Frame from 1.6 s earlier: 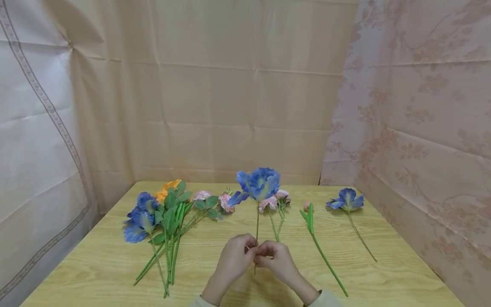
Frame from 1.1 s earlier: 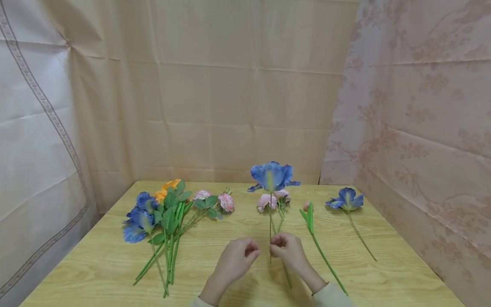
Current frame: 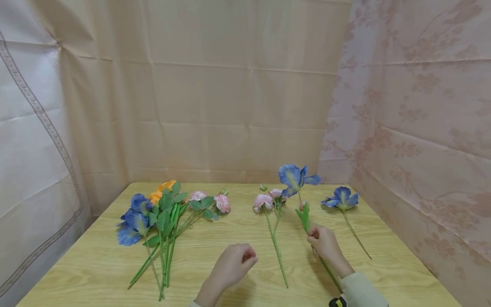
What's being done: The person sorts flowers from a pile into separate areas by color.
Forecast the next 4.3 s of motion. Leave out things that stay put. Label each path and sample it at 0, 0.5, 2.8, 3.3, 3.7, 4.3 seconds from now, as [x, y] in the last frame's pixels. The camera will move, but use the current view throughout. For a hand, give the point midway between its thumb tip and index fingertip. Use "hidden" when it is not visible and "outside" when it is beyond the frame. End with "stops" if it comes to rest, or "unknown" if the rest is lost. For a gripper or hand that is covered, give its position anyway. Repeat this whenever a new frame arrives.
blue iris: [298, 191] [309, 194] [330, 217] stops
left hand: [258, 260] [258, 263] [261, 274] [259, 273] [256, 271] [255, 270]
right hand: [309, 238] [322, 238] [345, 248] [339, 245] [323, 243] [300, 241]

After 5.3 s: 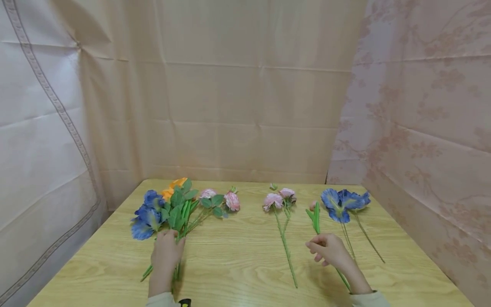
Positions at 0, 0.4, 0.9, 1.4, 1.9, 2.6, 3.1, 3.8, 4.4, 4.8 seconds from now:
left hand: [183, 236] [168, 247] [182, 257] [177, 260] [177, 256] [176, 257] [172, 255] [172, 245] [174, 240] [178, 234]

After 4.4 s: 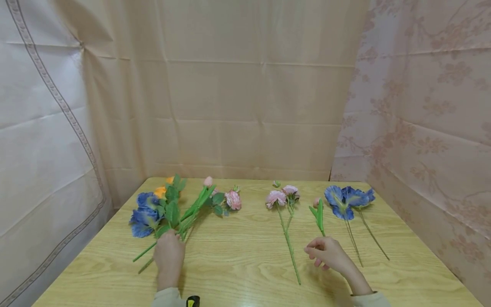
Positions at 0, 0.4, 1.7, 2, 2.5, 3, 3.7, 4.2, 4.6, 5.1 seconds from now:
pink tulip: [189, 215] [188, 215] [188, 191] [188, 189] [182, 192] [228, 198] [264, 210] [281, 209] [313, 209] [325, 224]
left hand: [178, 237] [182, 232] [185, 222] [190, 223] [214, 222] [253, 241] [275, 259] [278, 266] [276, 270] [276, 275]
right hand: [305, 248] [305, 249] [303, 251] [303, 252] [297, 252] [281, 256] [268, 269] [285, 262] [316, 252] [334, 260]

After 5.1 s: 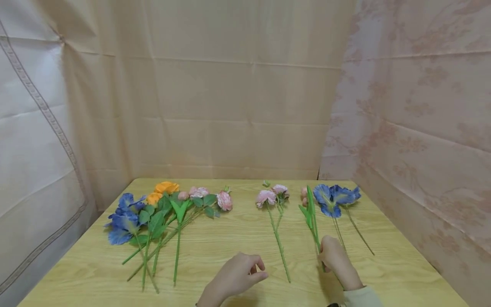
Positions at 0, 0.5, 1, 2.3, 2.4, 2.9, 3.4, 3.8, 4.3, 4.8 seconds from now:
pink tulip: [314, 222] [297, 229] stops
blue iris: [132, 231] [132, 231] [132, 231] [132, 231] [132, 231] [132, 231] [132, 231] [132, 232] [137, 225] [133, 215]
right hand: [323, 257] [319, 257] [312, 255] [303, 257] [303, 257] [302, 258] [301, 259] stops

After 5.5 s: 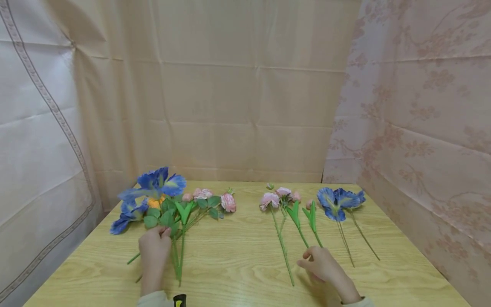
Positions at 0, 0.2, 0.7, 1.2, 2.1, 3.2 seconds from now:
blue iris: [160, 200] [164, 195] [221, 203] [252, 212] [265, 212] [341, 185]
left hand: [169, 229] [179, 225] [230, 233] [260, 250] [272, 254] [267, 256]
right hand: [300, 260] [298, 259] [290, 255] [269, 262] [270, 267] [345, 225]

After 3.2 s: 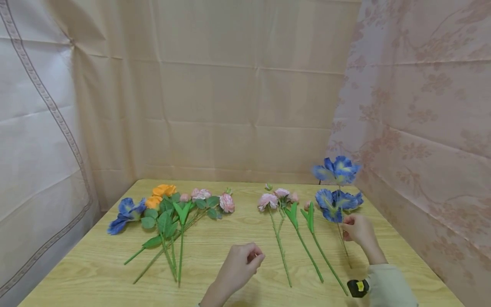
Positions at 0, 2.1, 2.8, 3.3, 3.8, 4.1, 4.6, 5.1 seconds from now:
blue iris: [339, 186] [342, 208] stops
orange rose with leaves: [162, 225] [162, 225] [158, 224] [151, 222] [148, 211] [147, 206] [150, 200] [167, 194]
left hand: [265, 257] [171, 258] [164, 262] [160, 261] [158, 247] [156, 242] [162, 235] [182, 232]
right hand: [343, 226] [336, 231] [334, 235] [333, 235] [332, 237] [330, 237] [326, 239] [315, 241]

